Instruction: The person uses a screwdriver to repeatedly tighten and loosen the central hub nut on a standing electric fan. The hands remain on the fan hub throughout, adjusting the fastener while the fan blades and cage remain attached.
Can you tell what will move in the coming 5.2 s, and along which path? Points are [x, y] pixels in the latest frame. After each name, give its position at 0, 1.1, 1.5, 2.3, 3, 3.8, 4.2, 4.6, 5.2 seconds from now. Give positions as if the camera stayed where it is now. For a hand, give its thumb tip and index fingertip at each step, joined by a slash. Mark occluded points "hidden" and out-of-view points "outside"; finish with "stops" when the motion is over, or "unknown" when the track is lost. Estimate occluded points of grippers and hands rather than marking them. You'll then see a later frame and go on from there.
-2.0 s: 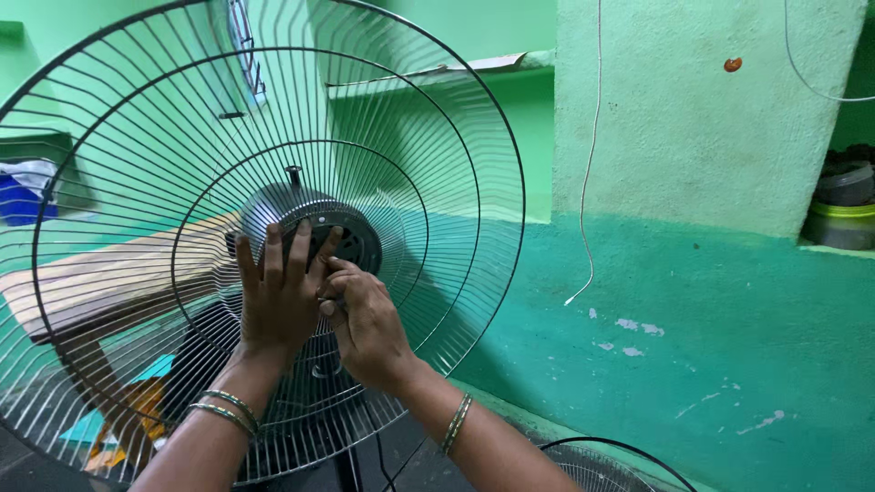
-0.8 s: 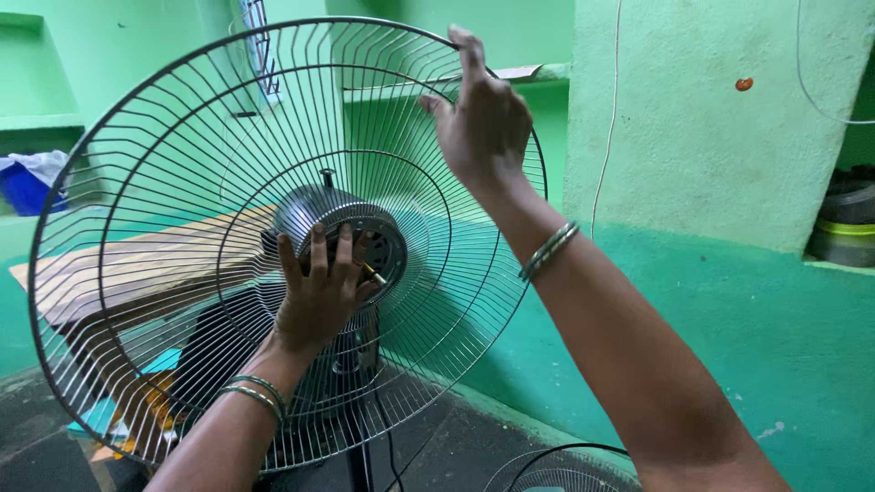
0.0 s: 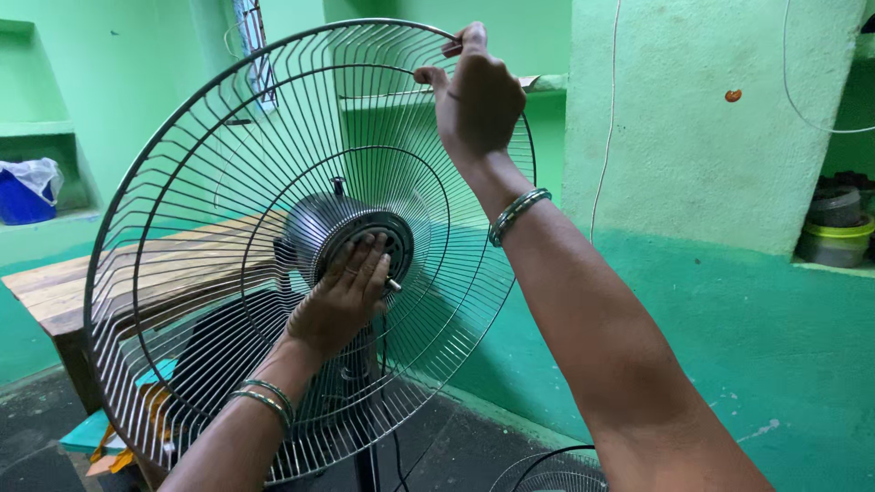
left hand: [387, 304]/[380, 257] [392, 279]/[373, 269] [388, 275]/[375, 269] [390, 274]/[376, 268] [393, 275]/[376, 268] [391, 278]/[379, 261] [392, 277]/[378, 260] [391, 272]/[377, 263] [383, 271]/[382, 254]
right hand: [420, 64]/[458, 44] [394, 209]/[403, 194] [392, 220]/[401, 216] [388, 217]/[402, 216] [393, 223]/[413, 235] [380, 217]/[398, 217] [380, 216]/[401, 213] [385, 219]/[407, 220] [393, 234]/[402, 227]

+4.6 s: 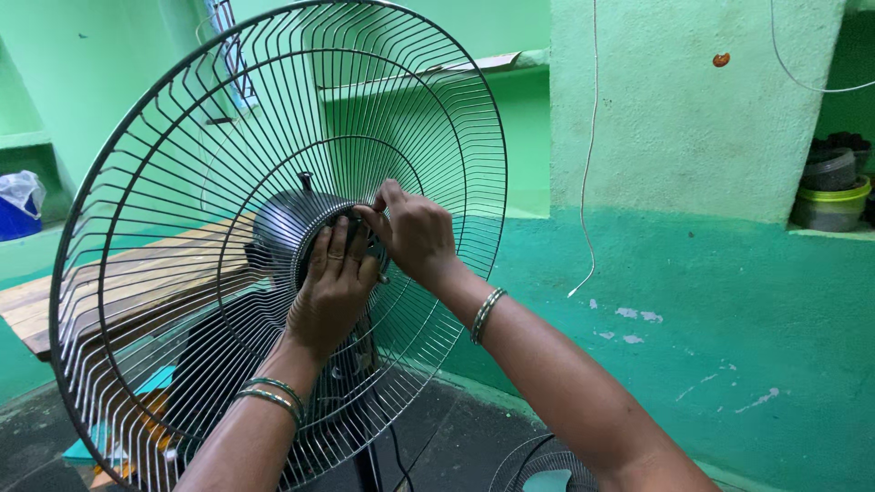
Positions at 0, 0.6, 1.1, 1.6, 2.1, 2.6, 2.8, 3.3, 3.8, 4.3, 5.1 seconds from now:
left hand: [373, 264]/[358, 256] [365, 263]/[362, 246] [377, 269]/[361, 251] [373, 268]/[356, 260] [372, 265]/[353, 263] [366, 266]/[361, 241] [365, 266]/[361, 233] [369, 266]/[359, 240] [370, 267]/[360, 236] stops
right hand: [361, 209]/[385, 209] [371, 224]/[380, 216] [360, 205]/[367, 202] [354, 207]/[380, 204] [397, 251]/[386, 253] [366, 226]/[356, 215] [360, 223]/[348, 204] [357, 221]/[356, 209] [354, 223]/[351, 211] [356, 223]/[361, 206] [341, 217]/[358, 216]

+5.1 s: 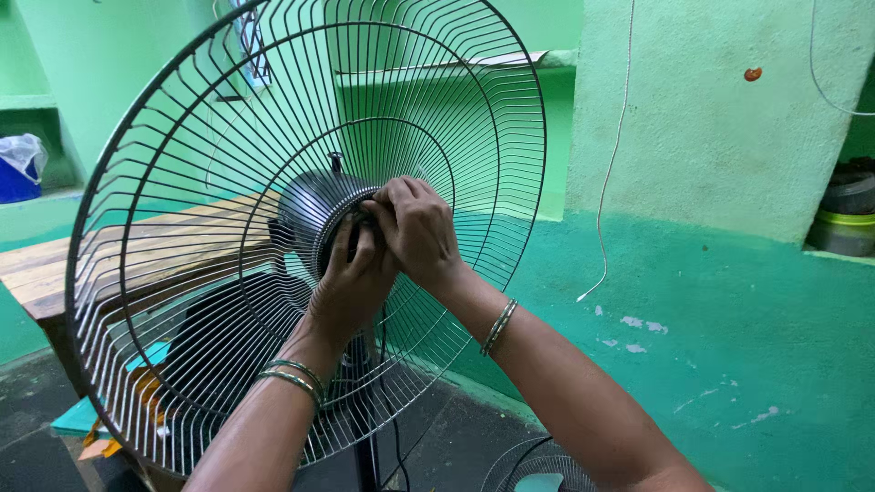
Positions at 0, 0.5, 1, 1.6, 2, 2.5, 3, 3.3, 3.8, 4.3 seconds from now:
left hand: [393, 251]/[391, 224] [394, 255]/[388, 228] [389, 252]/[386, 225] [400, 256]/[386, 238] [392, 258]/[384, 247] [392, 261]/[385, 246] [389, 251]/[383, 237] [394, 252]/[385, 235] [388, 242]/[376, 233] [380, 238]/[375, 228]
right hand: [369, 203]/[385, 203] [386, 205]/[381, 195] [386, 206]/[391, 197] [393, 199]/[396, 188] [389, 194]/[397, 192] [387, 192]/[401, 195] [385, 202]/[404, 202] [402, 245]/[407, 243] [401, 255]/[409, 254] [394, 253]/[399, 253]

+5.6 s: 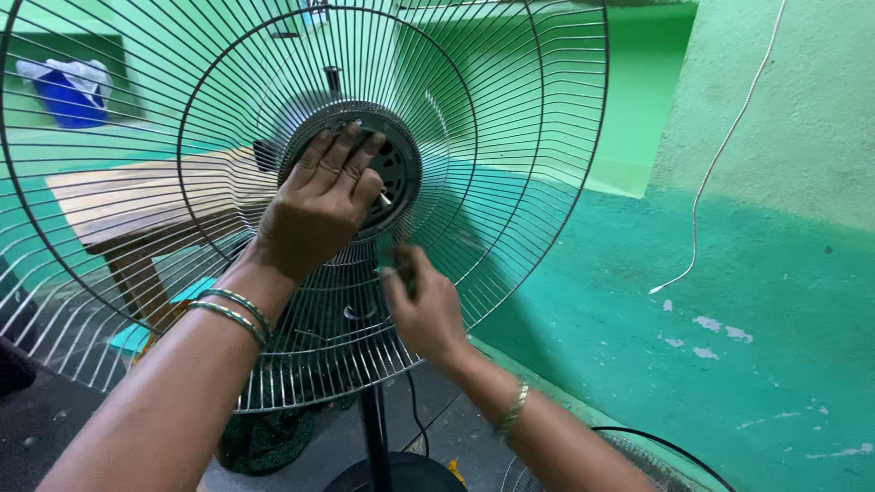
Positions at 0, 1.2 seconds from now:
left hand: [368, 181]/[359, 176] [373, 189]/[390, 162]
right hand: [387, 281]/[389, 267] [377, 360]/[344, 344]

